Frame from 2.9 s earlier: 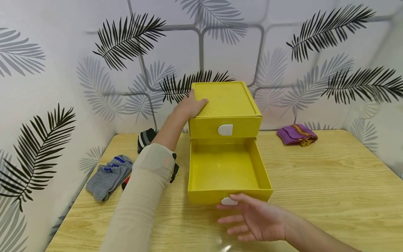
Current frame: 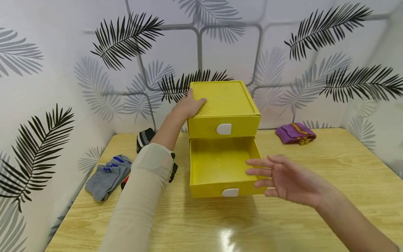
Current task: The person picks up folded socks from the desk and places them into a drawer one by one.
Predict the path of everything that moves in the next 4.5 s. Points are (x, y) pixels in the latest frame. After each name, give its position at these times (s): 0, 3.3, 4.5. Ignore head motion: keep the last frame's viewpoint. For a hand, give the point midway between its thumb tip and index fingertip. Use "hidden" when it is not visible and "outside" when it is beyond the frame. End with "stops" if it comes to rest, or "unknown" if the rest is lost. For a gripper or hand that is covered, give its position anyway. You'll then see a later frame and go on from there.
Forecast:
purple socks with orange stripe: (295, 134) (295, 152) hidden
right hand: (254, 157) (289, 144) unknown

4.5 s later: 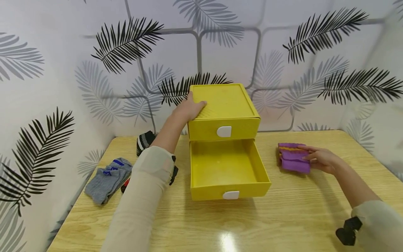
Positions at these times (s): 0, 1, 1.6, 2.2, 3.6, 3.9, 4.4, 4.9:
purple socks with orange stripe: hidden (292, 149) (286, 153) (253, 162) (211, 167) stops

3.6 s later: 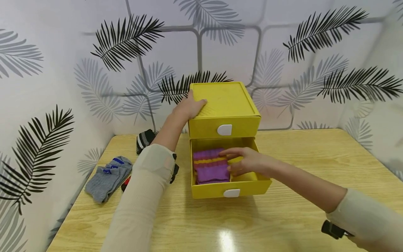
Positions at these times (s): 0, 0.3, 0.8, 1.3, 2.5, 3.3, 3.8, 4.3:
black, red and yellow argyle socks: (125, 183) (125, 183) (125, 183) (125, 183) (144, 187) (148, 183) (149, 180) (153, 169)
right hand: (223, 158) (237, 134) (244, 94) (239, 97) unknown

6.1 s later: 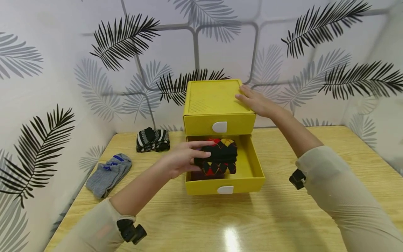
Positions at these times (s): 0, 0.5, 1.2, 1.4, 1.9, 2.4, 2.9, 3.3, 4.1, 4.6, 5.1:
yellow drawer with white handle: (225, 177) (225, 177) (225, 177) (225, 177) (225, 177) (224, 179) (224, 177) (223, 168) (220, 150) (219, 145) (219, 144)
black, red and yellow argyle socks: (217, 157) (231, 157) (235, 160) (234, 158) (234, 158) (234, 158) (234, 158) (234, 158) (234, 158) hidden hidden
left hand: (212, 146) (225, 148) (231, 149) (226, 148) (221, 170) (229, 186) (230, 181) (229, 172) (225, 154) (224, 146) (225, 152)

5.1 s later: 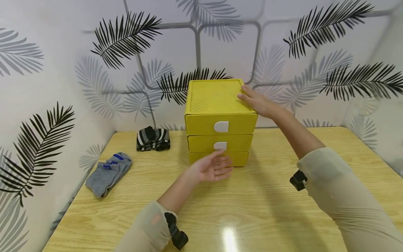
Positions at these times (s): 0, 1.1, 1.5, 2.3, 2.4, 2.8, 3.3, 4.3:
yellow drawer with white handle: (228, 159) (220, 163) (220, 167) (220, 172) (220, 172) (221, 174) (222, 179) (223, 183)
left hand: (226, 152) (223, 165) (223, 172) (224, 181) (224, 181) (224, 185) (227, 193) (228, 202)

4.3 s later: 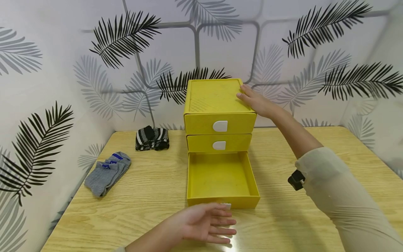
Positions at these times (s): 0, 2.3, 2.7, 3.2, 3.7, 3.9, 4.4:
gray socks with blue marks: (108, 174) (120, 170) (126, 168) (141, 165) (158, 168) (167, 170) (188, 175)
left hand: (227, 202) (131, 164) (136, 160) (148, 157) (164, 159) (171, 162) (189, 166)

